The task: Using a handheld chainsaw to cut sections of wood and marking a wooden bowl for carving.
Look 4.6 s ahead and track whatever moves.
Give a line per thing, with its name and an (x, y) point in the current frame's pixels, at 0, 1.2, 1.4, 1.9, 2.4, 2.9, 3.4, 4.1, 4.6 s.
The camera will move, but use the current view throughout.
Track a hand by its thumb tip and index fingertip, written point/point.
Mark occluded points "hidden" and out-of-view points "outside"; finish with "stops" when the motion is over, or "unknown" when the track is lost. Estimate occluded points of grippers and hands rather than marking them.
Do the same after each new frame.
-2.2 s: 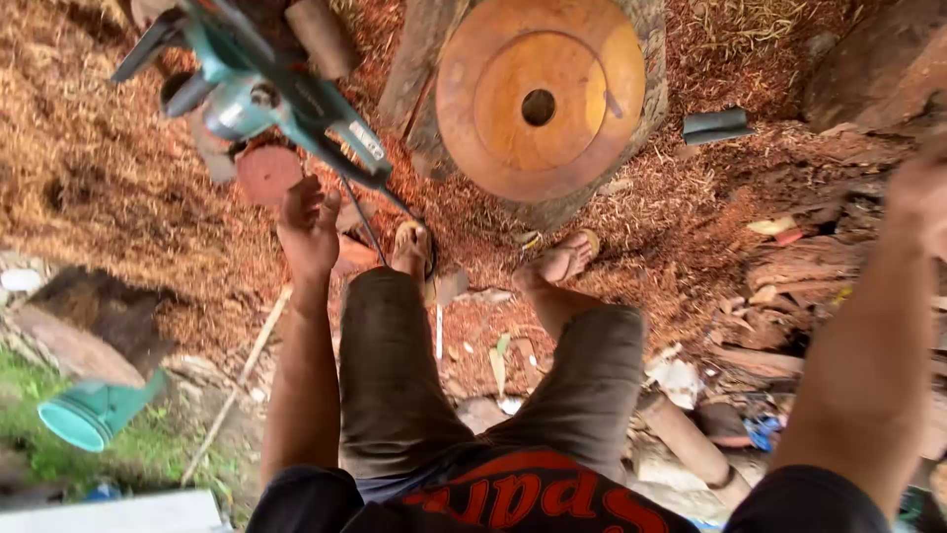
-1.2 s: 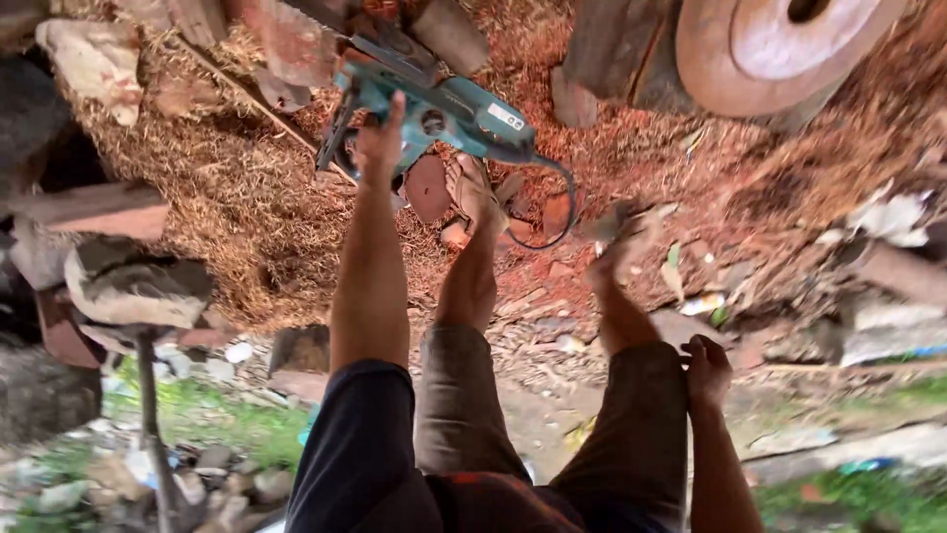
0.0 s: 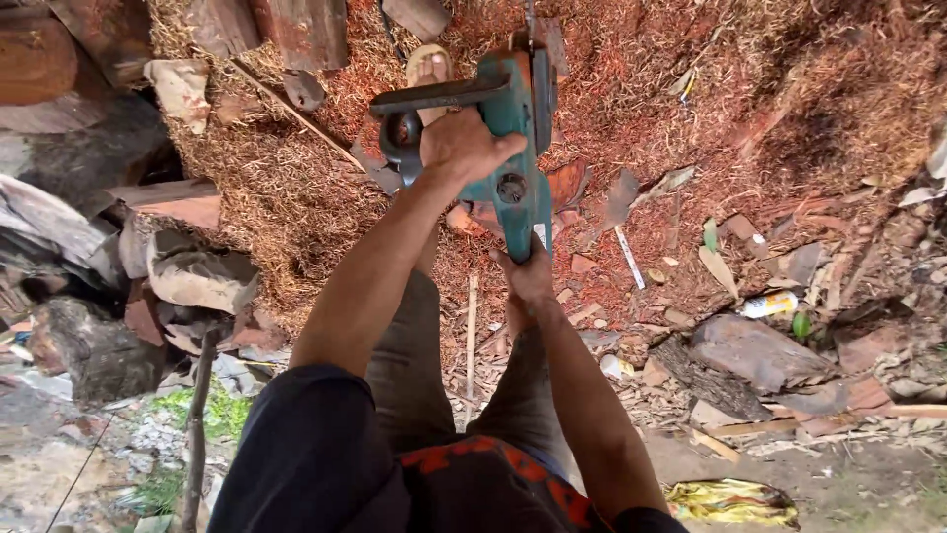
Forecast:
teal electric chainsaw: (515, 166) (510, 139) (511, 140) (508, 138) stops
left hand: (522, 140)/(475, 149) (516, 115)/(483, 126) (516, 115)/(483, 124) (517, 112)/(479, 129) (517, 105)/(477, 127) (520, 104)/(481, 127) (518, 103)/(482, 127) (518, 98)/(484, 121) (521, 94)/(488, 119)
right hand: (493, 253)/(513, 233) (495, 221)/(506, 211) (495, 219)/(508, 205) (493, 220)/(501, 213) stops

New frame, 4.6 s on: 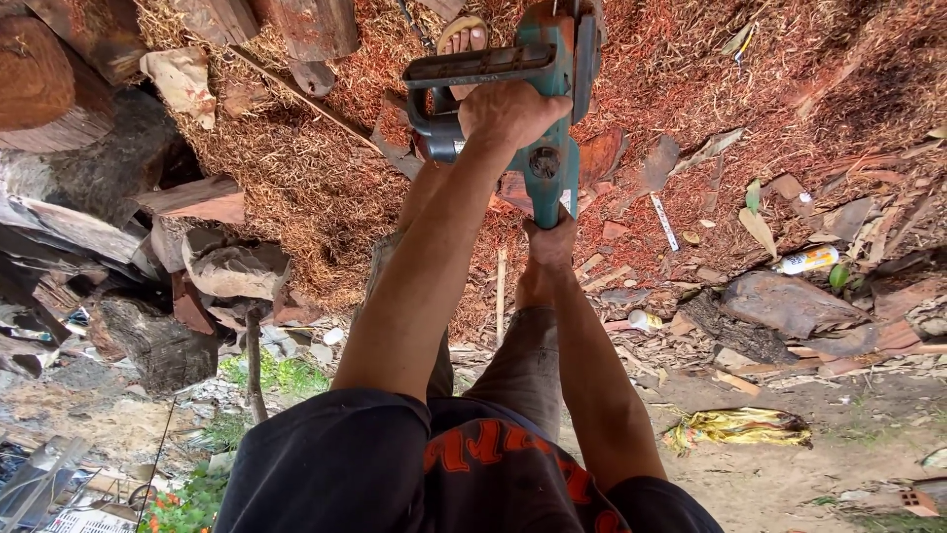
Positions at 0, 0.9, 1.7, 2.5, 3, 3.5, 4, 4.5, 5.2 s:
right hand: (527, 221)/(537, 213) (528, 225)/(536, 219) (526, 228)/(538, 220) (518, 215)/(538, 206) (522, 213)/(537, 196) (522, 209)/(534, 189) (518, 205)/(530, 186) (518, 213)/(540, 193) (522, 214)/(537, 196)

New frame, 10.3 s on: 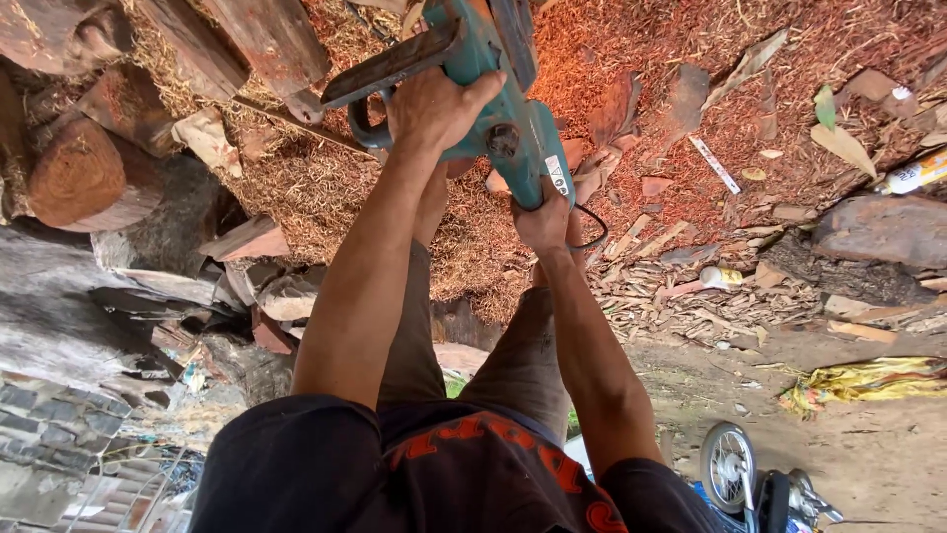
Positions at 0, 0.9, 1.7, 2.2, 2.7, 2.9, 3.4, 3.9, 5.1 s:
teal electric chainsaw: (500, 118) (504, 113) (514, 239) (541, 314) (594, 395) (587, 384) (551, 345) (550, 337) (549, 330)
left hand: (499, 80)/(468, 107) (499, 83)/(471, 122) (515, 267)/(465, 215) (548, 338)/(494, 303) (613, 392)/(551, 373) (604, 374)/(541, 364) (571, 337)/(503, 330) (570, 323)/(505, 322) (572, 317)/(506, 314)
right hand: (513, 191)/(528, 171) (506, 185)/(522, 157) (528, 329)/(552, 311) (559, 397)/(592, 371) (606, 487)/(633, 458) (599, 484)/(624, 453) (556, 455)/(586, 426) (557, 447)/(586, 419) (553, 440)/(580, 414)

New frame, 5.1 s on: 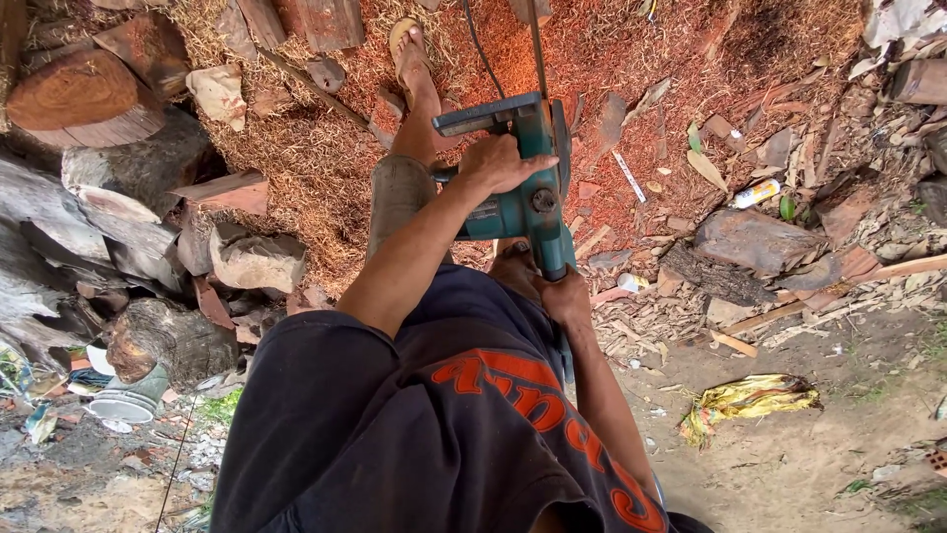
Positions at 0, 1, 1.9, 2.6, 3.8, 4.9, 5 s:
teal electric chainsaw: (536, 182) (537, 172) (542, 199) (533, 156) (530, 108) (525, 83) (525, 82)
left hand: (555, 163)/(506, 173) (555, 149)/(505, 159) (559, 179)/(514, 188) (554, 131)/(504, 143) (550, 78)/(499, 96) (545, 53)/(496, 69) (544, 52)/(494, 67)
right hand: (531, 277)/(548, 268) (530, 270)/(547, 269) (538, 294)/(554, 286) (528, 255)/(544, 254) (526, 215)/(545, 210) (519, 195)/(539, 191) (520, 194)/(539, 190)

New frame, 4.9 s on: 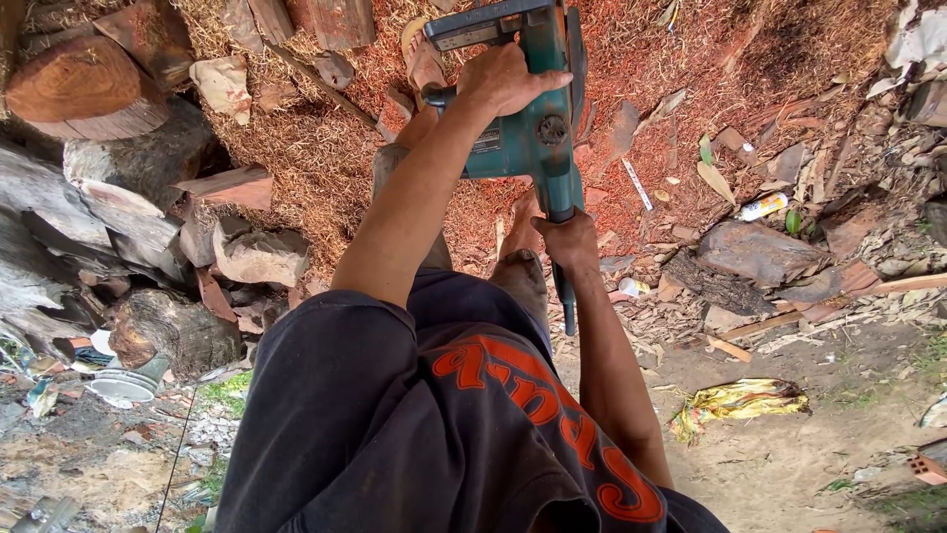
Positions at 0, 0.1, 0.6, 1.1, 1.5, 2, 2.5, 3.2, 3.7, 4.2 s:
teal electric chainsaw: (545, 110) (545, 109) (542, 84) (539, 87) (537, 88) (540, 72) (537, 50) (543, 98) (546, 142) (548, 163)
left hand: (567, 81)/(515, 92) (567, 80)/(514, 91) (565, 52)/(510, 63) (561, 58)/(508, 70) (560, 57)/(508, 68) (561, 36)/(509, 44) (562, 14)/outside (567, 70)/(530, 49) (568, 117)/(520, 119) (569, 141)/(521, 145)
right hand: (533, 221)/(552, 216) (534, 220)/(553, 215) (530, 200)/(549, 195) (527, 203)/(545, 197) (526, 202)/(542, 196) (524, 192)/(545, 188) (522, 178)/(536, 178) (532, 215)/(545, 208) (537, 247)/(553, 239) (539, 266)/(555, 257)

